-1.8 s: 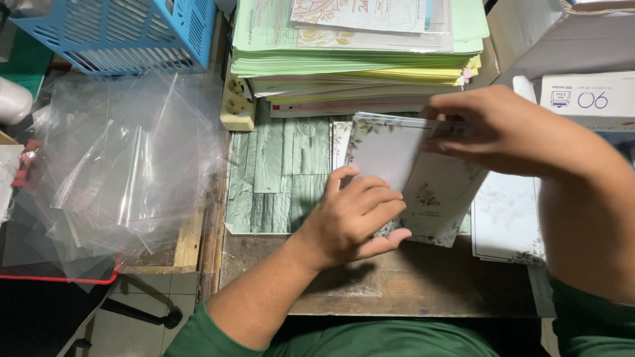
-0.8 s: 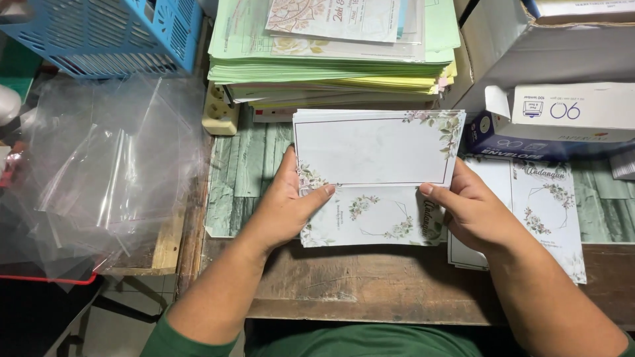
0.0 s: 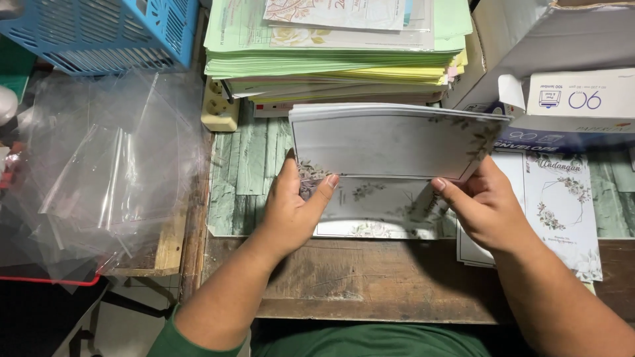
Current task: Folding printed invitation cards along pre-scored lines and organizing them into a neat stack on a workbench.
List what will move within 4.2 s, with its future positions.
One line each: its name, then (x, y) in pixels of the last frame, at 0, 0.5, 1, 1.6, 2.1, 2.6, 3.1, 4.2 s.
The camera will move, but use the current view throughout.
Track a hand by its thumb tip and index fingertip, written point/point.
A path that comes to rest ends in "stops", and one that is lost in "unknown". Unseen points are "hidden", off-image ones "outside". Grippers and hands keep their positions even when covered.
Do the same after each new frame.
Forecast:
stack of floral invitation cards: (389, 167) (400, 159) (401, 156) (384, 181) (392, 167) (400, 155) (403, 151) (393, 170)
left hand: (334, 176)/(324, 173) (339, 178)/(335, 163) (332, 186)/(325, 180) (332, 193)/(334, 173) (331, 182)/(306, 193) (332, 178)/(336, 156) (333, 186)/(336, 168) (337, 181)/(311, 197)
right hand: (441, 184)/(443, 155) (435, 187)/(439, 147) (444, 179)/(441, 149) (440, 187)/(433, 158) (443, 185)/(443, 158) (439, 184)/(448, 142) (441, 179)/(444, 148) (443, 184)/(447, 162)

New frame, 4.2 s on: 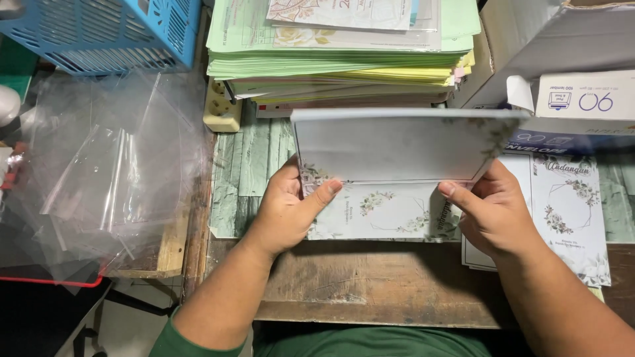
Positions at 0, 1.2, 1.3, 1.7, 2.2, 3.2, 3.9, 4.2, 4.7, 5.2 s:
stack of floral invitation cards: (397, 174) (406, 253) (405, 262) (401, 167) (406, 155) (378, 183) (381, 184) (379, 187) (383, 185) (398, 173)
left hand: (339, 185)/(313, 201) (276, 170)/(356, 172) (353, 235)/(355, 194) (340, 178)/(323, 187) (337, 191)/(332, 178) (340, 186)/(313, 169) (334, 182)/(315, 170) (335, 178)/(315, 190) (337, 179)/(319, 177) (343, 178)/(302, 148)
right hand: (447, 187)/(452, 165) (453, 224)/(430, 199) (433, 232)/(409, 211) (481, 183)/(463, 143) (437, 189)/(465, 143) (435, 187)/(455, 146) (436, 183)/(441, 148) (447, 178)/(440, 147) (444, 173)/(444, 143) (447, 183)/(475, 143)

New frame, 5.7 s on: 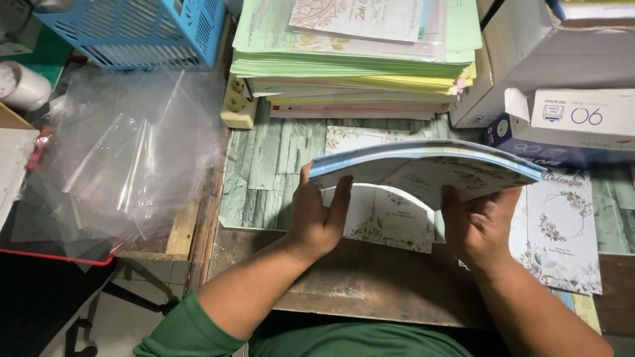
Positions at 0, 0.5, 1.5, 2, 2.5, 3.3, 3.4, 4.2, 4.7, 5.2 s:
stack of floral invitation cards: (417, 171) (407, 167) (376, 199) (377, 198) (376, 199) (376, 201) (376, 202) (376, 200) (380, 199) (380, 206)
left hand: (349, 180)/(358, 181) (354, 179)/(342, 162) (345, 195)/(315, 195) (368, 277)/(399, 214) (365, 262)/(393, 213) (373, 225)/(362, 166) (366, 204)/(346, 150) (376, 203)/(351, 140) (377, 203)/(351, 139) (381, 211)/(351, 146)
right hand: (449, 190)/(482, 163) (424, 176)/(449, 152) (413, 203)/(441, 189) (388, 160)/(392, 130) (370, 150)/(381, 139) (376, 157)/(382, 139) (377, 163)/(382, 141) (438, 199)/(448, 157) (457, 191)/(446, 163) (423, 213)/(423, 180)

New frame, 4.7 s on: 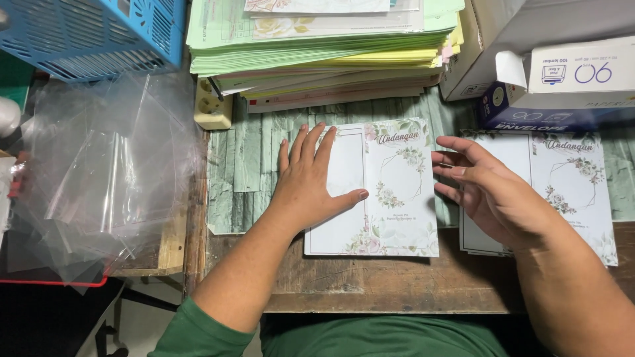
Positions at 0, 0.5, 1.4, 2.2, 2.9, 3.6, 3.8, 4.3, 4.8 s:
left hand: (367, 193)/(334, 128) (371, 202)/(334, 135) (413, 151)/(366, 125) (413, 148)/(367, 130) (420, 146)/(367, 125) (414, 138)/(366, 132) stops
right hand: (450, 173)/(438, 142) (417, 199)/(415, 164) (421, 203)/(416, 170) (420, 203)/(414, 167) stops

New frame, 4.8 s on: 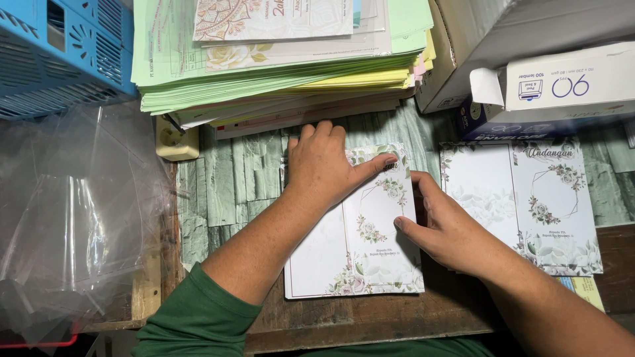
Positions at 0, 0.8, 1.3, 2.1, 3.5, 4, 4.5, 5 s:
stack of floral invitation cards: (351, 220) (350, 220) (352, 221) (406, 158) (384, 165) (387, 177) (387, 172) (382, 169)
left hand: (393, 159)/(343, 148) (382, 152)/(348, 156) (367, 144)/(348, 161) (332, 154)/(294, 96) (325, 185)/(314, 179) (329, 202)/(311, 184) (340, 197)/(315, 177) (333, 188)/(313, 176)
right hand: (401, 224)/(393, 183) (402, 227)/(393, 184) (445, 185)/(450, 168) (432, 193)/(454, 153) (405, 182)/(406, 174) (424, 184)/(434, 163) (417, 194)/(440, 165) (414, 180)/(413, 166)

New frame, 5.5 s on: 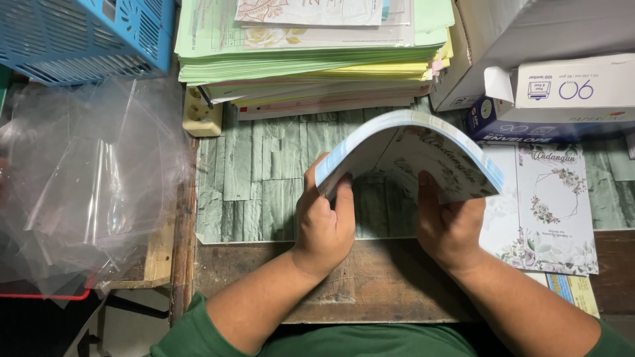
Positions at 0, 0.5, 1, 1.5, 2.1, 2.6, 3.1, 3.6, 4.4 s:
stack of floral invitation cards: (405, 147) (401, 147) (404, 145) (404, 145) (405, 146) (403, 164) stops
left hand: (343, 181)/(335, 160) (345, 186)/(346, 160) (354, 176)/(352, 151) (349, 180)/(346, 151) (350, 180)/(346, 155) (359, 178)/(354, 180) (351, 189)/(336, 164) (352, 185)/(333, 163) (353, 176)/(332, 158)
right hand: (425, 175)/(436, 154) (427, 182)/(430, 160) (418, 172)/(406, 155) (412, 184)/(404, 157) (412, 184)/(401, 161) (421, 183)/(420, 169) (420, 180)/(429, 160) (417, 175)/(415, 162) (425, 183)/(421, 165)

